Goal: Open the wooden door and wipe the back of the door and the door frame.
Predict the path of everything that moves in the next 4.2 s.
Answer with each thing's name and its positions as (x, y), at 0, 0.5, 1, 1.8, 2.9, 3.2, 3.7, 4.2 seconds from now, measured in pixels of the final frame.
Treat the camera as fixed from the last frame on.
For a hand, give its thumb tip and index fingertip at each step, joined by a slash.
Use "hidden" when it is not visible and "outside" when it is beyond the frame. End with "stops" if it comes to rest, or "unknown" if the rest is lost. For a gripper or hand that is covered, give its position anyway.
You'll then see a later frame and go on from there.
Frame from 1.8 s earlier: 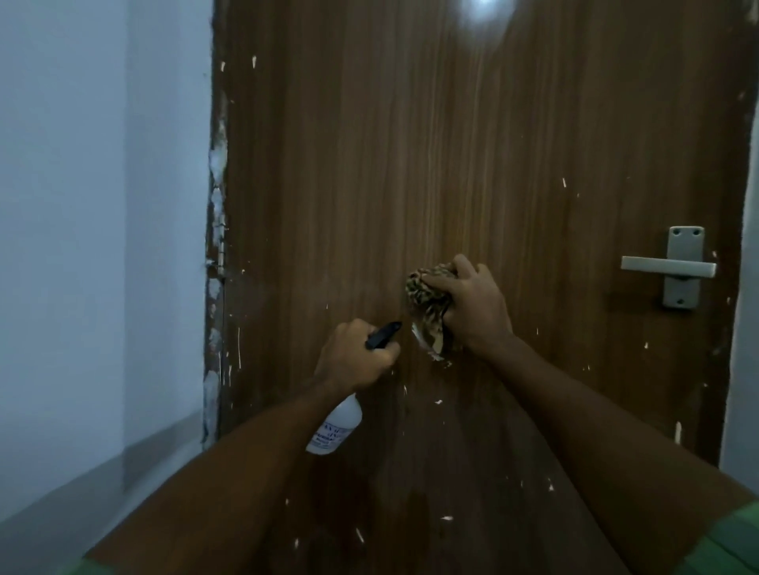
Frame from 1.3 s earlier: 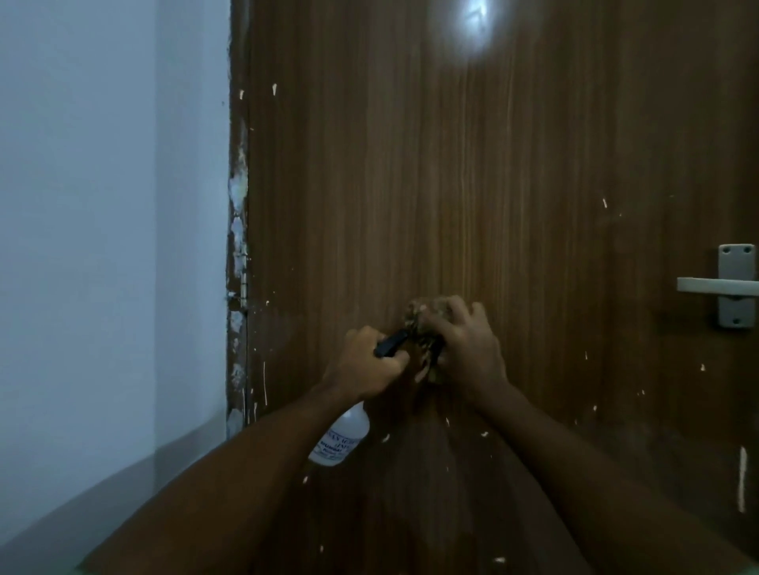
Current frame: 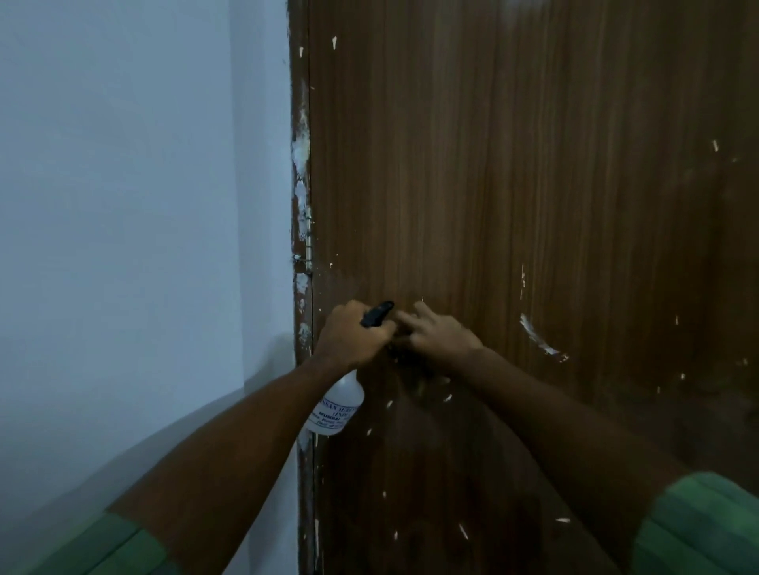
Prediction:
white spray bottle with black nozzle: (344, 391) (330, 391) (306, 389) (289, 389) (288, 455) (296, 477) (290, 465) (308, 469)
leopard-print cloth: (412, 359) (391, 325) (354, 339) (327, 294) (328, 359) (327, 364) (325, 403) (353, 458)
left hand: (389, 322)/(381, 337) (370, 321)/(362, 336) (339, 316)/(334, 331) (316, 316)/(313, 335) (307, 380)/(309, 399) (312, 400)/(312, 421) (300, 394)/(302, 409) (329, 401)/(328, 416)
right hand: (411, 349)/(386, 328) (395, 326)/(372, 292) (351, 331)/(335, 308) (337, 291)/(321, 262) (334, 356)/(315, 329) (334, 353)/(320, 320) (327, 409)/(316, 371) (368, 460)/(343, 437)

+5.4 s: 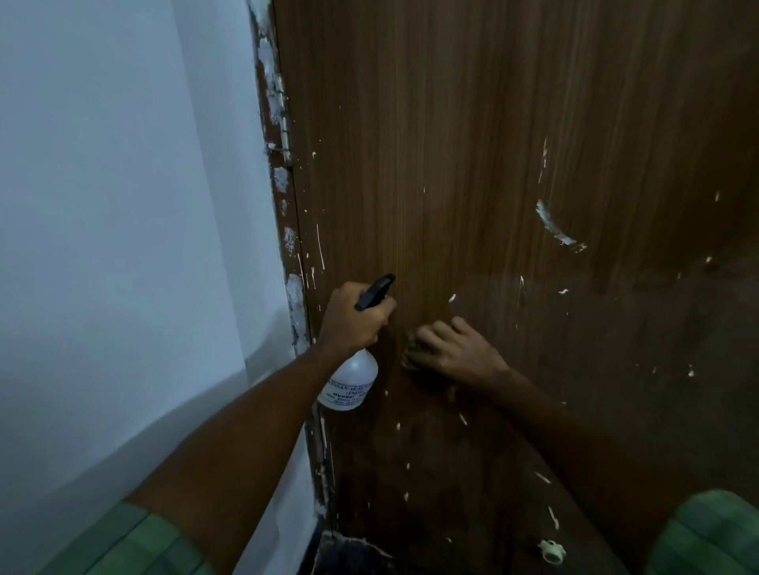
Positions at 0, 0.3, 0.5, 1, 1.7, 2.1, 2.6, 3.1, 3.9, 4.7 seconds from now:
white spray bottle with black nozzle: (357, 365) (370, 372) (378, 374) (403, 377) (435, 353) (460, 358) (496, 404) (534, 383) (612, 366) (646, 367)
leopard-print cloth: (421, 364) (432, 327) (452, 331) (474, 343) (514, 310) (543, 310) (599, 266) (612, 322) (657, 341) (713, 345)
left hand: (387, 299)/(384, 313) (402, 305)/(396, 322) (417, 315)/(411, 327) (448, 320)/(434, 333) (479, 293)/(464, 307) (507, 298)/(491, 314) (558, 347)/(539, 363) (577, 314)/(566, 331) (665, 292)/(650, 312) (713, 298)/(696, 313)
right hand: (445, 388)/(410, 345) (430, 352)/(424, 301) (465, 354)/(449, 307) (494, 359)/(464, 330) (500, 334)/(517, 284) (540, 322)/(551, 285) (633, 281)/(602, 243) (624, 337)/(610, 298) (668, 366)/(656, 324) (721, 367)/(722, 319)

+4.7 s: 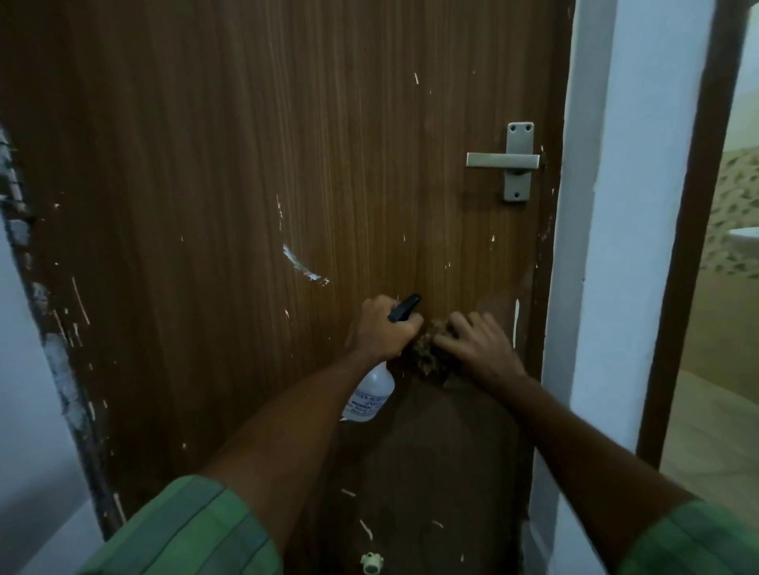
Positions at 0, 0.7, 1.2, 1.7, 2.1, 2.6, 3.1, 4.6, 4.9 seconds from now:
white spray bottle with black nozzle: (377, 378) (445, 363) (459, 386) (459, 460) (464, 488) (453, 479) (443, 475) (343, 494) (316, 497)
leopard-print cloth: (433, 352) (493, 345) (514, 351) (505, 328) (508, 354) (497, 412) (478, 438) (372, 387) (356, 446)
left hand: (415, 316)/(408, 329) (484, 298)/(475, 314) (498, 323)/(485, 340) (485, 390)/(474, 413) (487, 415)/(478, 439) (480, 410)/(473, 434) (460, 404)/(456, 429) (372, 425)/(366, 437) (338, 427)/(335, 443)
right hand: (443, 369)/(433, 331) (497, 356)/(507, 323) (519, 365)/(519, 328) (523, 339)/(520, 306) (532, 366)/(521, 334) (488, 426)/(494, 393) (472, 447)/(477, 408) (389, 401)/(385, 374) (351, 455)/(350, 426)

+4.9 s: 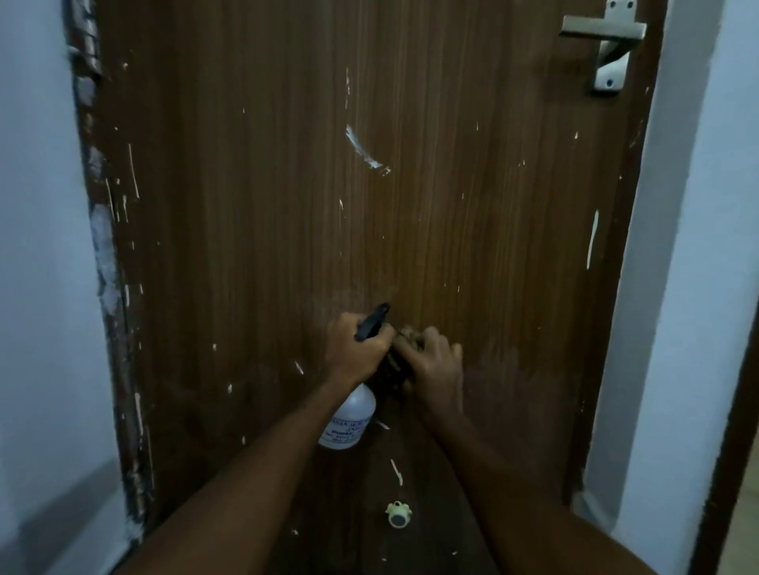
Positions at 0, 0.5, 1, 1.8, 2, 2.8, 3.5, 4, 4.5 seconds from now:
white spray bottle with black nozzle: (357, 400) (328, 413) (281, 426) (219, 408) (191, 424) (135, 428) (106, 437) (106, 435) (122, 507)
leopard-print cloth: (401, 359) (370, 291) (355, 283) (286, 289) (260, 355) (191, 351) (132, 276) (125, 327) (140, 345)
left hand: (386, 327)/(381, 345) (361, 338)/(350, 360) (320, 350)/(307, 370) (250, 337)/(241, 356) (225, 353)/(217, 368) (164, 349)/(150, 373) (126, 349)/(124, 367) (119, 349)/(108, 377) (150, 419)/(138, 439)
right hand: (395, 370)/(396, 336) (393, 309)/(388, 274) (375, 298)/(378, 259) (296, 304)/(301, 265) (272, 362)/(255, 322) (182, 345)/(161, 318) (145, 295)/(135, 248) (142, 335)/(129, 304) (159, 366)/(150, 320)

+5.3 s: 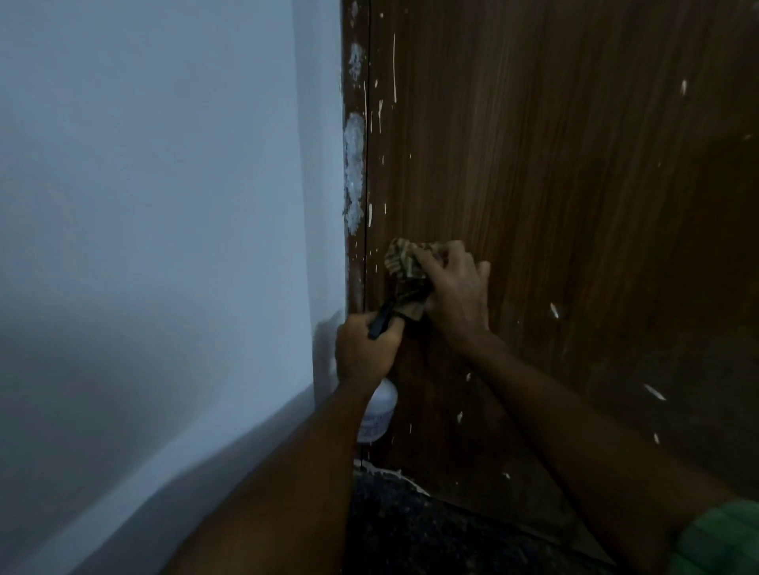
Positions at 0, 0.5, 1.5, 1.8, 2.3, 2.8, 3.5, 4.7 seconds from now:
white spray bottle with black nozzle: (381, 396) (410, 398) (494, 402) (502, 407) (536, 409) (591, 417) (664, 415) outside
leopard-print cloth: (409, 275) (450, 303) (536, 394) (568, 353) (604, 402) (652, 428) outside outside
left hand: (399, 316)/(395, 340) (433, 318)/(427, 341) (526, 329)/(520, 345) (546, 336)/(527, 356) (583, 343)/(568, 359) (647, 350)/(628, 367) (724, 337)/(716, 361) outside
right hand: (417, 298)/(420, 252) (462, 326)/(464, 279) (549, 423)/(535, 373) (579, 372)/(581, 325) (612, 421)/(603, 374) (656, 434)/(635, 402) outside outside

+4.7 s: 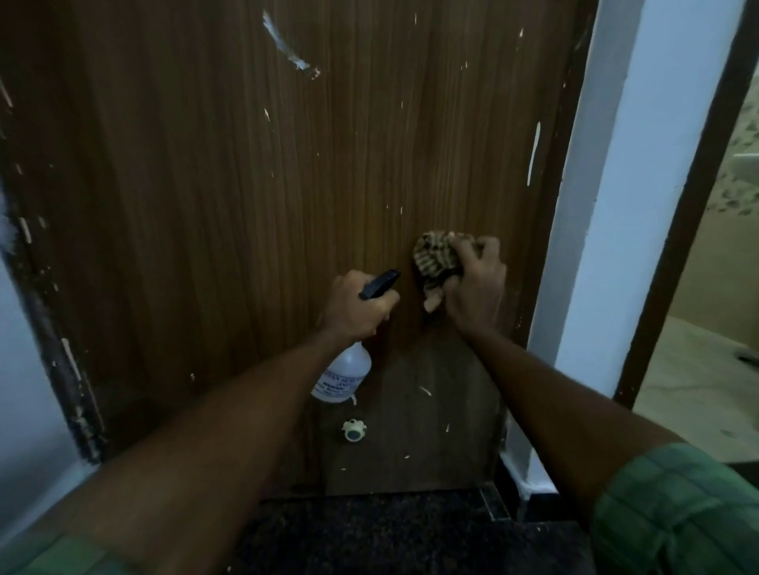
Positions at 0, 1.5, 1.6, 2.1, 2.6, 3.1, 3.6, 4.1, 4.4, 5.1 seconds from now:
white spray bottle with black nozzle: (350, 359) (401, 407) (403, 404) (399, 402) (374, 404) (384, 436) (396, 461) (401, 453) (406, 454) (380, 466)
leopard-print cloth: (436, 264) (483, 327) (473, 367) (456, 388) (425, 369) (459, 357) (466, 358) (466, 421) (455, 426) (404, 371)
left hand: (388, 294)/(382, 311) (455, 359)/(437, 372) (451, 357)/(435, 370) (431, 344)/(423, 359) (409, 343)/(401, 360) (431, 382)/(412, 394) (447, 406)/(427, 417) (440, 402)/(429, 412) (441, 396)/(425, 411) (415, 404)/(401, 419)
right hand: (452, 277)/(453, 242) (495, 345)/(497, 312) (484, 381)/(479, 346) (465, 400)/(454, 370) (429, 373)/(424, 345) (468, 365)/(471, 335) (483, 378)/(478, 349) (484, 430)/(473, 398) (470, 442)/(460, 411) (426, 397)/(416, 366)

